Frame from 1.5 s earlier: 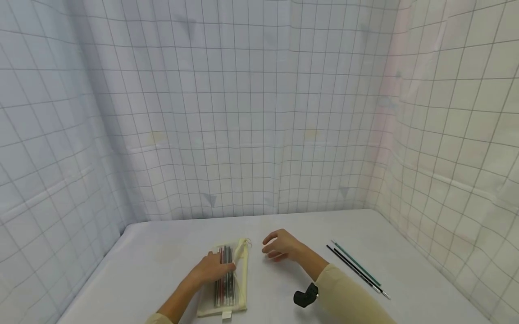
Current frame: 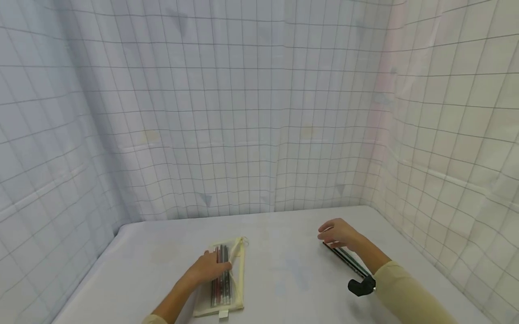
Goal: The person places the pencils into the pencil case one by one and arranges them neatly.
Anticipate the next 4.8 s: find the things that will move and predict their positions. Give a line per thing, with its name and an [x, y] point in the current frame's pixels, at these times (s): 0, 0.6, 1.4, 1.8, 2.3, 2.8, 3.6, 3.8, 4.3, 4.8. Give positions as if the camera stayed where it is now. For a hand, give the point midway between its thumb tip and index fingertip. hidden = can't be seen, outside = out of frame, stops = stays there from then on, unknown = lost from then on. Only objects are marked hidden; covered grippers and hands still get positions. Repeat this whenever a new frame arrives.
teal pencil: [354, 260] [354, 260] [354, 258] [350, 254] [331, 255] [320, 256] [285, 266] [272, 268] [246, 276] hidden
right hand: [311, 234] [337, 245] [340, 251] [334, 246] [316, 246] [305, 248] [271, 257] [258, 261] [232, 266] unknown

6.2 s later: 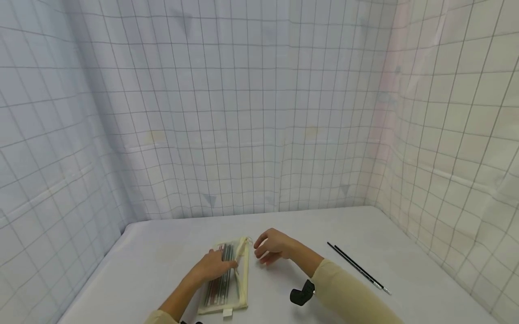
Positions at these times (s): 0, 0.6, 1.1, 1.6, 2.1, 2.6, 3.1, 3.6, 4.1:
right hand: [247, 250] [267, 244] [282, 242] [290, 240] [306, 238] [319, 238] [333, 243] [335, 250] [337, 250]

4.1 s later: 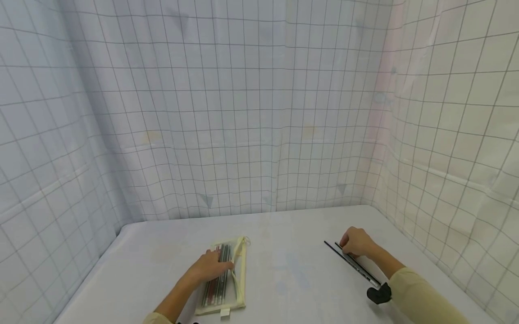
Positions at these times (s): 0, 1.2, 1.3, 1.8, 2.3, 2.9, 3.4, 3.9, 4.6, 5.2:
black pencil with white end: [360, 266] [324, 252] [320, 253] [300, 256] [279, 260] [259, 270] [239, 274] hidden hidden hidden
right hand: [334, 249] [303, 232] [299, 232] [280, 234] [258, 240] [237, 251] [228, 251] unknown

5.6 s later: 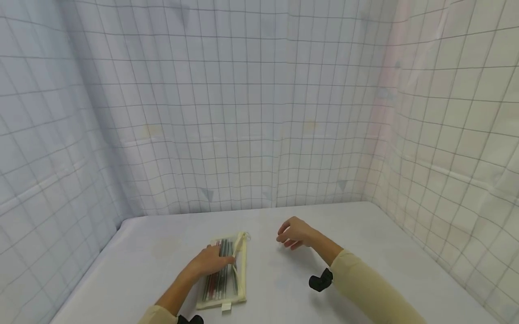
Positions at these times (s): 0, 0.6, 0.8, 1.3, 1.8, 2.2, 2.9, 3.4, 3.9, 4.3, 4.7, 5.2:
black pencil with white end: [351, 259] [351, 259] [351, 259] [351, 259] [351, 259] [352, 258] [326, 254] [309, 254] [290, 260] [275, 264] [255, 265] [243, 271]
right hand: [269, 237] [295, 232] [301, 232] [314, 235] [326, 244] [327, 245] [306, 238] [291, 238] [273, 243] [258, 247] [239, 250] [228, 253]

